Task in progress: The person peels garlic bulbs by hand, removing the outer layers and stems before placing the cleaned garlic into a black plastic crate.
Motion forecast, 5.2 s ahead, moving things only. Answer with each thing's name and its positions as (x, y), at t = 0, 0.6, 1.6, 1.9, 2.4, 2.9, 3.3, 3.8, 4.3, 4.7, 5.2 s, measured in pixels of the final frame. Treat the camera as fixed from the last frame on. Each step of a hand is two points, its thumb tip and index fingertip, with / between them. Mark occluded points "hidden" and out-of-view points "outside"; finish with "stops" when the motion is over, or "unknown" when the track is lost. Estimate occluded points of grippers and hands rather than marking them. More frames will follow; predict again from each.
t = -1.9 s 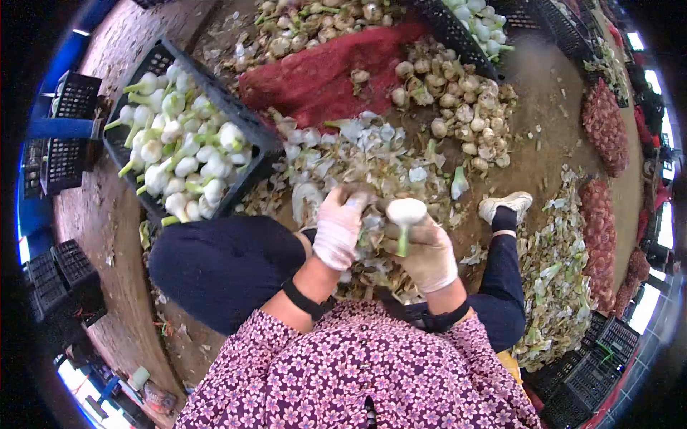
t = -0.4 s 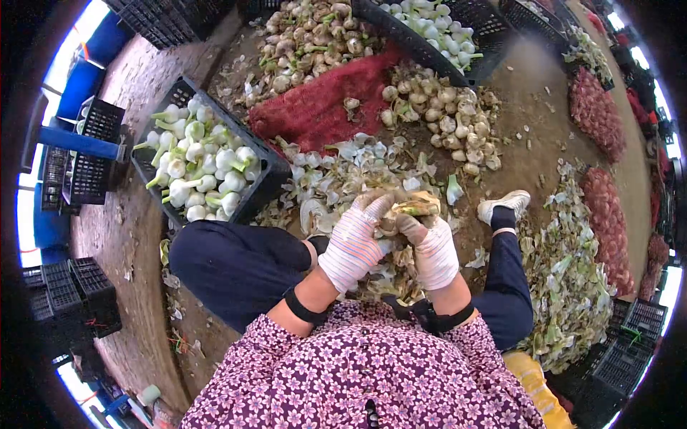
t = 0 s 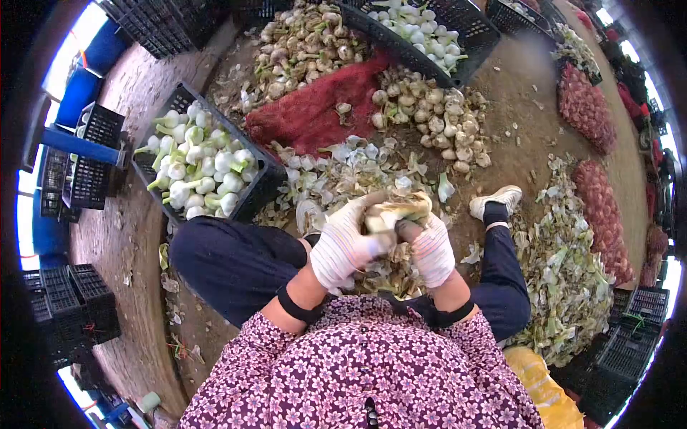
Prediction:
garlic bulb: (386, 217) (391, 234) (405, 222) (378, 187) hidden hidden hidden hidden hidden hidden hidden
garlic bulb: (462, 167) (462, 167) (462, 167) (462, 167) (462, 167) (435, 186) (379, 196) (390, 231) (376, 233) (390, 231) (401, 246)
left hand: (392, 232)/(386, 197) (397, 252)/(402, 205) (323, 181)/(333, 183) (343, 193)/(348, 192) (372, 197)/(366, 212) (383, 198)/(379, 192) (392, 211)/(374, 179) (402, 254)/(392, 203) (363, 218)/(388, 213) (397, 243)/(386, 212) (402, 270)/(404, 215)
right hand: (396, 226)/(390, 207) (413, 220)/(407, 205) (413, 242)/(398, 215) (377, 210)/(372, 182) (455, 170)/(465, 167) (435, 193)/(434, 187) (397, 204)/(392, 193) (405, 234)/(395, 217) (400, 239)/(391, 224) (412, 237)/(412, 223) (414, 210)/(407, 209)

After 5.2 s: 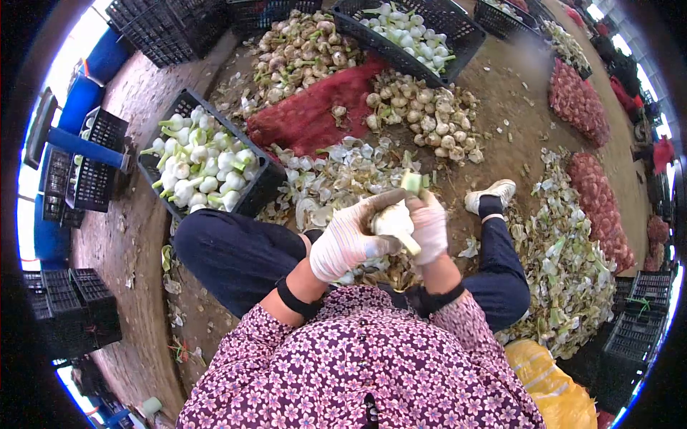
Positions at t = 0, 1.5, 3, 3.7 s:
garlic bulb: hidden hidden (455, 148) (387, 196)
left hand: (395, 243)/(395, 196) (358, 198)/(365, 200) (377, 197)/(376, 195) (387, 221)/(386, 172)
right hand: (406, 194)/(399, 194) (394, 230)/(390, 196) (451, 155)/(454, 149) (392, 194)/(388, 183)

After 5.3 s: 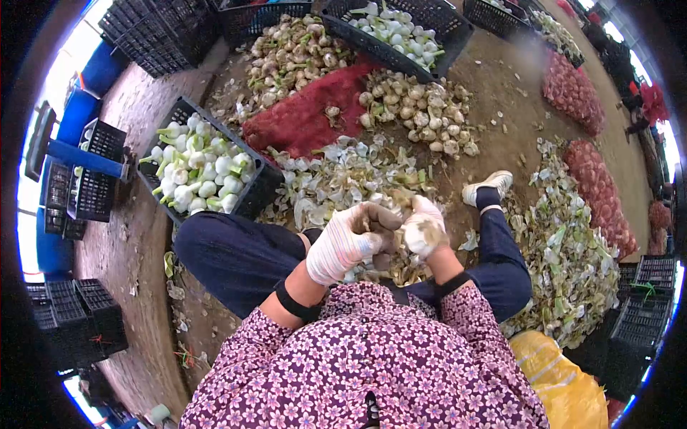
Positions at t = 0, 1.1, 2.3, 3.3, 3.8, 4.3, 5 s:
garlic bulb: (421, 235) (399, 193) (404, 230) (411, 195) (406, 177) (423, 20) hidden
left hand: (382, 242)/(393, 218) (405, 210)/(395, 169) (388, 215)/(387, 219) (370, 177)/(369, 159) (359, 162)/(365, 172) (379, 179)/(382, 195) (387, 177)/(384, 176)
right hand: (409, 194)/(397, 197) (417, 202)/(402, 188) (404, 242)/(396, 210) (415, 223)/(404, 191) (415, 210)/(398, 194) (435, 88)/(444, 74) (391, 190)/(395, 164)

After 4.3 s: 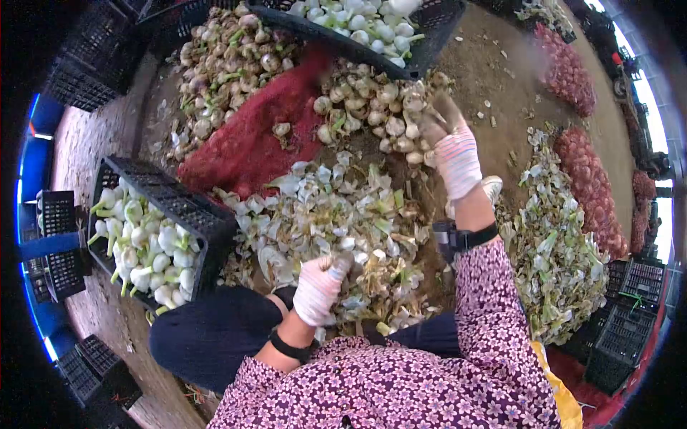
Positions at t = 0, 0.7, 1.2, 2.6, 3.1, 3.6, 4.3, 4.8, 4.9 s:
garlic bulb: hidden (356, 249) (376, 300) (372, 358) (380, 317) (357, 312) (347, 294) (100, 259) hidden
left hand: (348, 258)/(354, 271) (358, 254)/(355, 239) (373, 326)/(376, 290) outside/(378, 351) (363, 344)/(365, 321) (328, 319)/(335, 308) (312, 284)/(317, 274) (303, 244)/(311, 251) (313, 248)/(316, 248)
right hand: (423, 120)/(434, 91) (364, 263)/(368, 233) (381, 319)/(374, 299) (403, 279)/(399, 269) (389, 340)/(390, 300) (374, 338)/(364, 299) (346, 319)/(336, 270) (376, 139)/(381, 120) (405, 133)/(407, 127)

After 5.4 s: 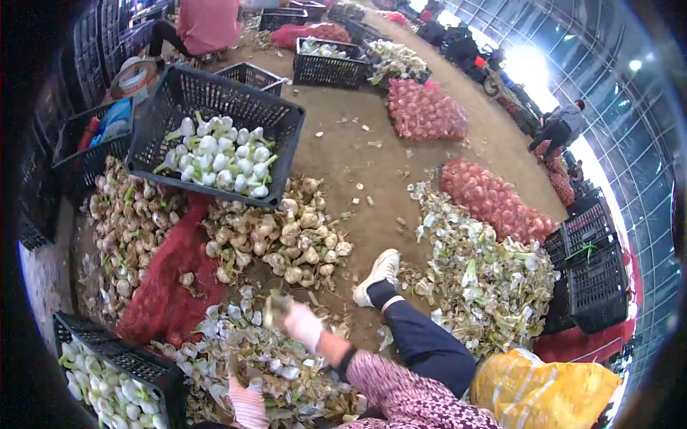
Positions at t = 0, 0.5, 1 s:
garlic bulb: (275, 311) (277, 411) outside
left hand: (256, 373)/(243, 360) (295, 420)/(275, 401) outside
right hand: (271, 315)/(268, 303) (275, 413)/(269, 401) outside

